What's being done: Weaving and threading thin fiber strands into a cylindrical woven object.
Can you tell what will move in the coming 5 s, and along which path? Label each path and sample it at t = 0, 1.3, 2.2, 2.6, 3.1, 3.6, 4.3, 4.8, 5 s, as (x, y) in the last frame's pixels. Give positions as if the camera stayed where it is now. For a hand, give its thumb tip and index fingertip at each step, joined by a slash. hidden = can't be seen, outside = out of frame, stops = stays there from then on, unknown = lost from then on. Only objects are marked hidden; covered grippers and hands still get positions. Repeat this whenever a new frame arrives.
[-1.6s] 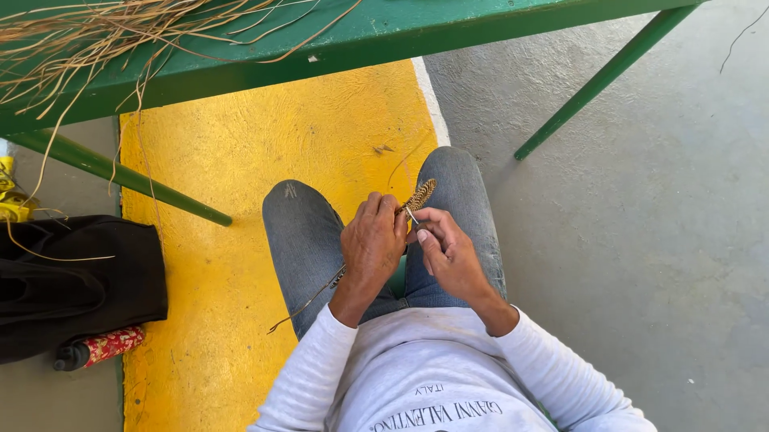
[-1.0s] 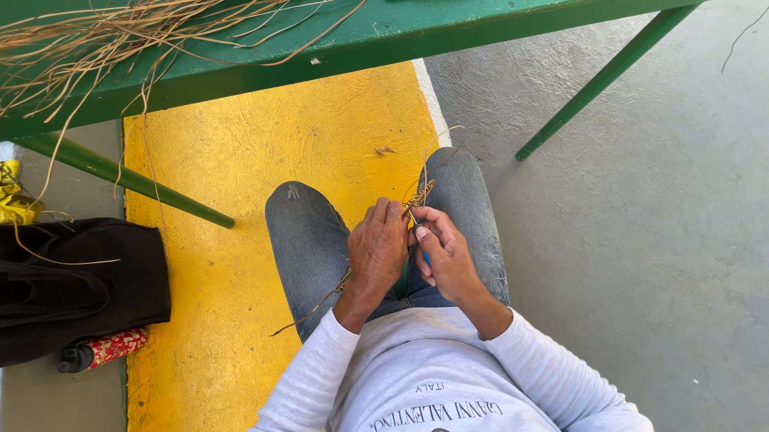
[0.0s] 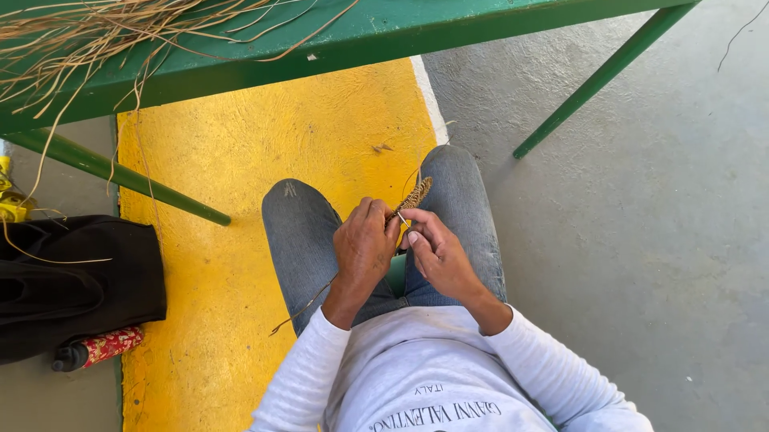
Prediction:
oval woven fiber piece: (401, 211) (413, 222) stops
small metal craft knife: (408, 226) (427, 235) (422, 234) (421, 239) (423, 241) (422, 241) (424, 243) stops
long thin weaving fiber strand: (415, 162) (388, 172) (392, 169) (411, 164) (406, 165) (409, 154) (446, 143) (413, 147) (448, 135)
left hand: (398, 219)/(386, 218) (417, 229)/(407, 226) (415, 234)/(406, 229) (411, 233)/(404, 230) (414, 233)/(404, 232) (413, 234)/(404, 230) (413, 236)/(406, 232) (419, 236)/(412, 227) (419, 235)/(412, 228)
right hand: (413, 237)/(403, 216) (433, 241)/(420, 223) (427, 244)/(418, 225) (423, 249)/(413, 227) (429, 247)/(417, 228) (428, 249)/(416, 229) (430, 251)/(418, 228) stops

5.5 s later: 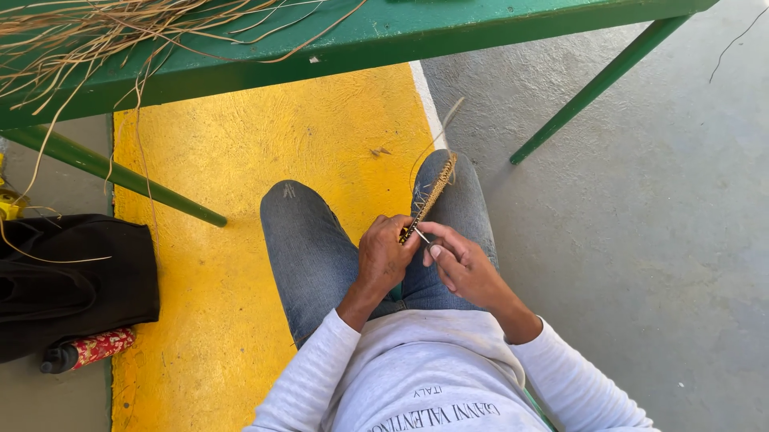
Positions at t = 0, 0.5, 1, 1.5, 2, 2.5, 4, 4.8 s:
oval woven fiber piece: (413, 223) (406, 225) (391, 252) (394, 253) (398, 252) (379, 253) (377, 235) (372, 236)
small metal craft knife: (428, 242) (431, 242) (454, 245) (452, 243) (454, 245) (440, 241) (548, 197) (426, 212)
long thin weaving fiber strand: (435, 138) (425, 148) (481, 262) (474, 245) (478, 244) (476, 214) (493, 155) (523, 344)
left hand: (419, 234)/(412, 224) (409, 231)/(403, 222) (375, 271)/(373, 254) (378, 259)/(377, 247) (394, 250)/(393, 241) (404, 239)/(404, 231) (402, 221)/(397, 210) (388, 216)/(391, 208)
right hand: (436, 247)/(421, 228) (442, 244)/(430, 227) (435, 252)/(427, 240) (439, 256)/(415, 247) (439, 253)/(418, 236) (423, 243)/(416, 223) (564, 166)/(548, 134) (396, 209)/(394, 201)

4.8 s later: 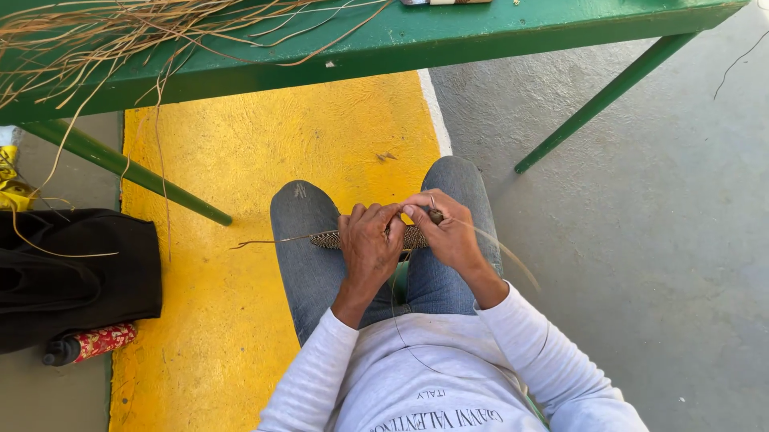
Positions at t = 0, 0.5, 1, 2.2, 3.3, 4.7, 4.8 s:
small metal craft knife: (434, 215) (455, 209) (450, 205) (444, 204) (434, 187) stops
long thin weaving fiber strand: (529, 348) (523, 366) (518, 358) (530, 259) (407, 136) (431, 215) (473, 229)
left hand: (396, 219)/(399, 210) (403, 231)/(403, 223) (408, 233)/(407, 224) (408, 231)/(405, 220) (403, 223)/(421, 207) (406, 232)/(424, 214) (406, 232)/(420, 211)
right hand: (404, 212)/(403, 204) (434, 203)/(431, 205) (425, 207)/(423, 206) (418, 211)/(417, 190) (412, 201)/(414, 199) (409, 193)/(407, 190) (413, 196)/(410, 193)

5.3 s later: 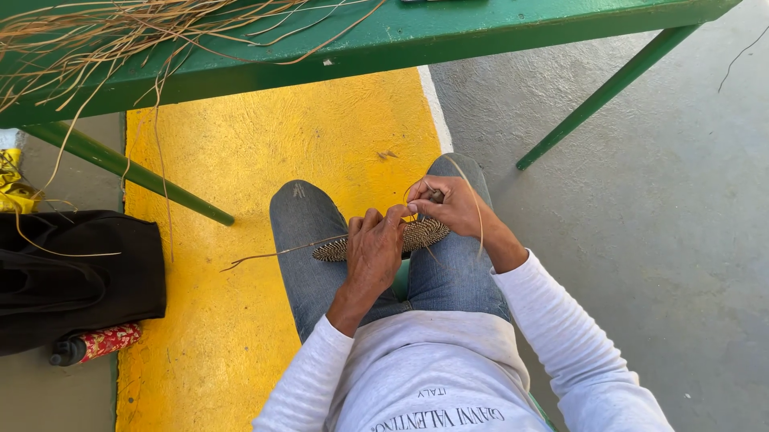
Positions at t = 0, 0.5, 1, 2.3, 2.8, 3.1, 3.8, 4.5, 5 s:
small metal craft knife: (435, 196) (437, 195) (437, 197) (444, 206) (440, 230) (444, 230) (465, 235) (435, 222) (419, 184)
long thin weaving fiber strand: (478, 210) (487, 229) (488, 234) (422, 223) (425, 186) (418, 190) (506, 148) (428, 141) (398, 105)
left hand: (406, 228)/(409, 210) (406, 228)/(405, 214) (406, 228)/(405, 218) (412, 224)/(412, 218) (403, 212)/(415, 202) (405, 212)/(415, 201) (406, 219)/(417, 206) (403, 220)/(401, 216) (395, 228)/(411, 204)
right hand: (413, 206)/(413, 203) (413, 207)/(413, 201) (414, 207)/(414, 201) (424, 201)/(424, 200) (423, 218)/(420, 204) (422, 223)/(419, 215) (436, 221)/(427, 208) (419, 215)/(419, 204) (404, 194)/(407, 189)

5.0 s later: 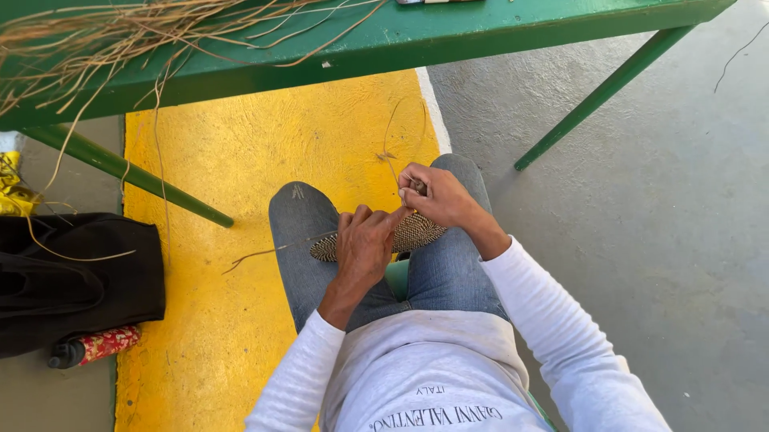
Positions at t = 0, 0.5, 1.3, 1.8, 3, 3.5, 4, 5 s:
small metal craft knife: (418, 186) (424, 228) (415, 201) (431, 205) (475, 196) (431, 206) (433, 232) (448, 227)
long thin weaving fiber strand: (396, 108) (410, 151) (413, 262) (429, 255) (420, 187) (397, 201) (426, 213) (467, 108)
left hand: (394, 230)/(410, 206) (395, 218)/(406, 202) (403, 236)/(413, 217) (403, 234)/(400, 220) (402, 223)/(400, 214) (405, 226)/(404, 223) (400, 219)/(411, 207) (403, 227)/(410, 216)
right hand: (403, 196)/(406, 191) (407, 223)/(406, 212) (396, 202)/(391, 195) (407, 214)/(408, 209) (432, 193)/(430, 175) (413, 202)/(416, 200) (419, 218)/(418, 210) (421, 216)/(411, 209)

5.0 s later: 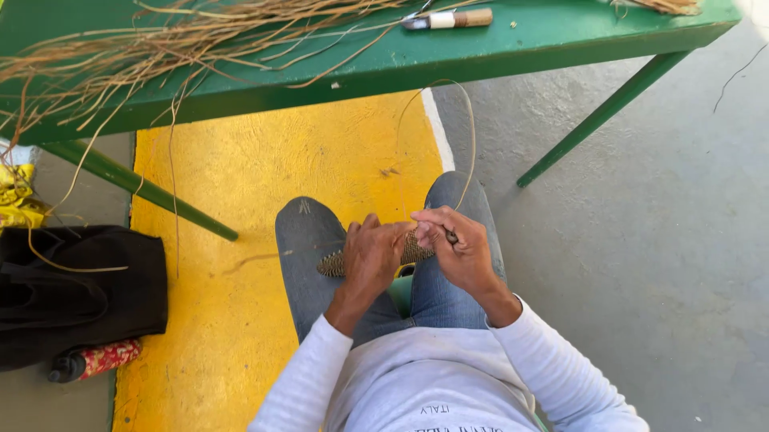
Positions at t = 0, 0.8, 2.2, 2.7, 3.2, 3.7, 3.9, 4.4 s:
small metal craft knife: (451, 236) (444, 191) (429, 201) (431, 212) (432, 216) (457, 210) (457, 227) (430, 202)
long thin weaving fiber strand: (471, 120) (424, 211) (379, 200) (437, 241) (408, 242) (390, 201) (416, 202) (405, 218)
left hand: (406, 236)/(413, 225) (396, 238)/(413, 220) (397, 244)/(406, 221) (399, 241)/(394, 235) (399, 242)/(394, 235) (400, 232)/(397, 226) (401, 230)/(399, 223) (399, 235)/(403, 222)
right hand: (424, 225)/(414, 218) (420, 189)/(416, 181) (403, 210)/(402, 205) (409, 221)/(407, 218) (409, 231)/(405, 229) (418, 220)/(415, 195) (440, 210)/(448, 189) (411, 203)/(412, 201)

